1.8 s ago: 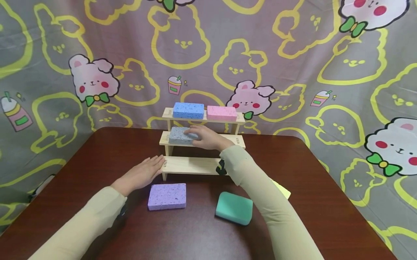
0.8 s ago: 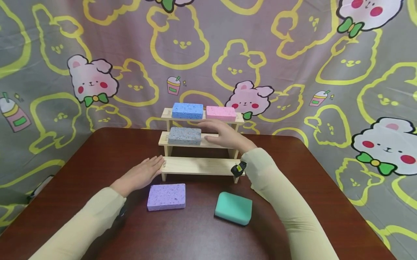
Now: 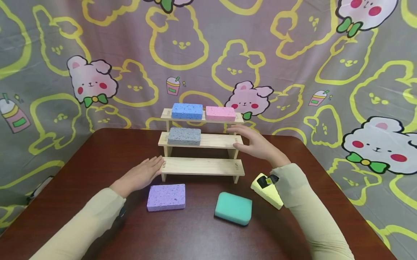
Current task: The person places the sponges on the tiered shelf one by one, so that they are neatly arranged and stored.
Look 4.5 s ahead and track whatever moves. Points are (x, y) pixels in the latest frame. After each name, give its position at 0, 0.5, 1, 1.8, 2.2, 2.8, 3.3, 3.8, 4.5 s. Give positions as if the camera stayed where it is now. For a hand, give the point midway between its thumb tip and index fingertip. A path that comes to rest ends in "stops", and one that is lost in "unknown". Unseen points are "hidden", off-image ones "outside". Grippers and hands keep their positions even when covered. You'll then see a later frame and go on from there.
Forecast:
yellow sponge: (269, 191) (269, 191) (269, 191) (269, 191) (269, 191) (269, 188) (269, 182) (268, 172) (259, 157)
right hand: (230, 138) (248, 146) (262, 159) (265, 185) (265, 192) (268, 190) (269, 183) (268, 175) (261, 160)

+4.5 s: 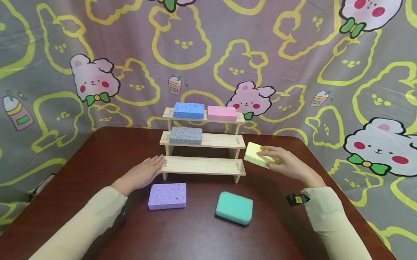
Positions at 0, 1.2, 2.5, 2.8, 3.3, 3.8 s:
yellow sponge: (262, 156) (233, 140) (221, 137) stops
right hand: (263, 160) (234, 144) (220, 140) stops

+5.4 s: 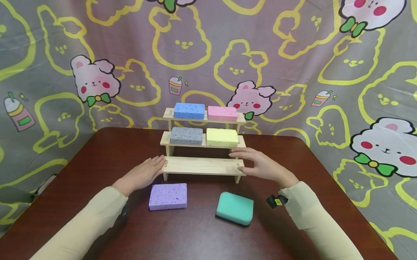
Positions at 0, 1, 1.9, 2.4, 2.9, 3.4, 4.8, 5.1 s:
green sponge: (235, 208) (235, 208) (235, 206) (235, 203) (233, 193) (226, 181) (195, 162) (190, 162)
right hand: (234, 164) (233, 211) (235, 212) (233, 208) (231, 198) (226, 185) (195, 166) (189, 166)

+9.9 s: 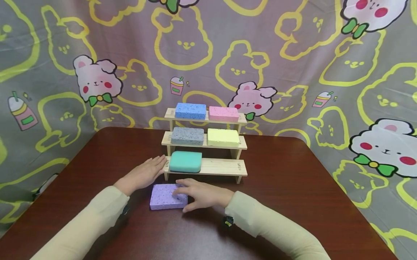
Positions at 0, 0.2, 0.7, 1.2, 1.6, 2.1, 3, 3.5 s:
purple sponge: (169, 196) (169, 197) (174, 200) (183, 198) (194, 191) (211, 172) (224, 163) (224, 163)
right hand: (177, 204) (177, 205) (180, 206) (188, 201) (200, 195) (217, 178) (229, 168) (228, 169)

